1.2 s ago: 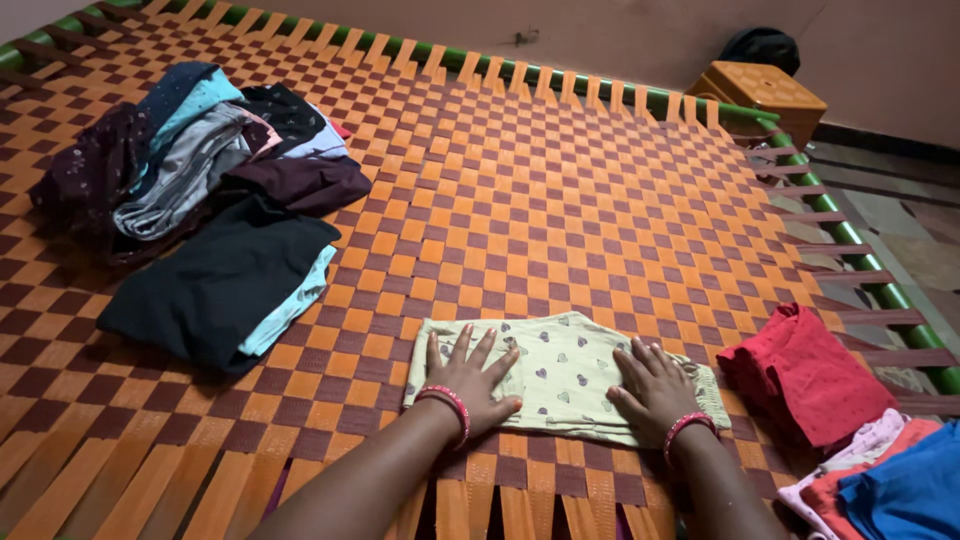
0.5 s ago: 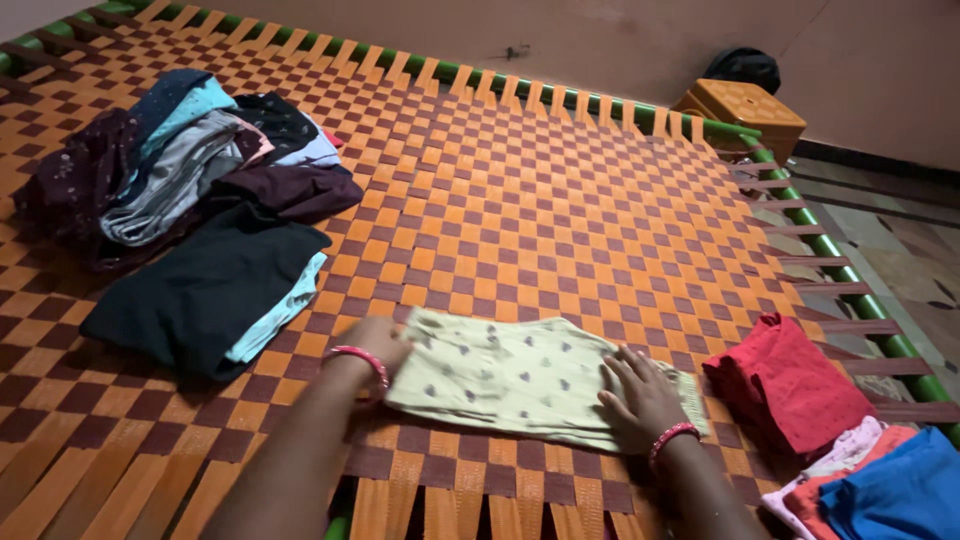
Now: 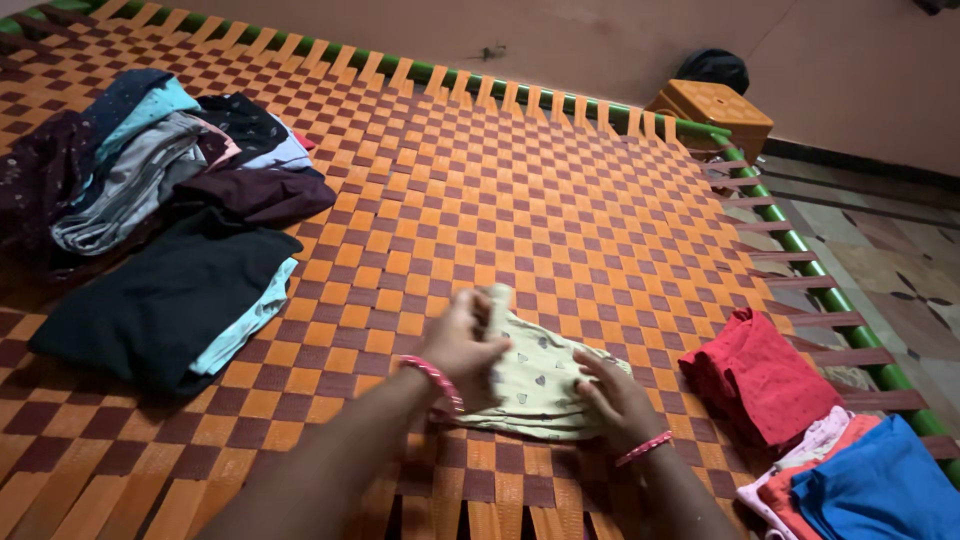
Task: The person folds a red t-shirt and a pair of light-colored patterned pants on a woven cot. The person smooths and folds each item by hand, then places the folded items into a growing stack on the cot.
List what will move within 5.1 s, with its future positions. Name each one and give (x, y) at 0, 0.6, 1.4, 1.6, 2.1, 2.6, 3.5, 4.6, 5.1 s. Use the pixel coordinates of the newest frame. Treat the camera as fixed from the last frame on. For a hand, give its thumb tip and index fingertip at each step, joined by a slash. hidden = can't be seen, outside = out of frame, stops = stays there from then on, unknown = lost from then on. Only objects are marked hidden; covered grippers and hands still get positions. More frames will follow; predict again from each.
light green heart-patterned pants: (540, 375) (565, 373) (556, 372) (555, 373) (553, 379) (554, 376) (555, 378) (664, 300) (673, 304)
left hand: (507, 344)/(487, 312) (520, 338)/(533, 335) (561, 422)/(547, 346) (555, 385)/(529, 326) (540, 369)/(522, 316) (558, 388)/(523, 325) (528, 371)/(495, 319) (445, 353)/(432, 316) (448, 353)/(437, 317)
right hand: (582, 387)/(579, 352) (618, 382)/(649, 335) (560, 392)/(564, 352) (560, 397)/(571, 354) (555, 399)/(588, 350) (560, 394)/(578, 351) (592, 382)/(626, 346) (701, 308)/(729, 274) (543, 370)/(567, 332)

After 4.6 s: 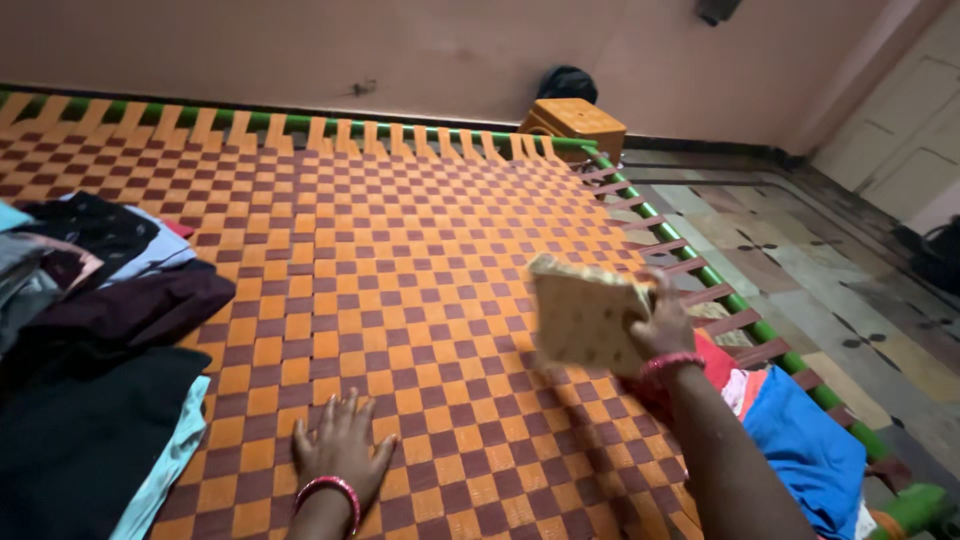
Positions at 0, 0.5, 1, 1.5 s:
right hand: (624, 315)/(639, 277) (495, 417)/(509, 369) (484, 415)/(498, 368) (485, 405)/(497, 365)

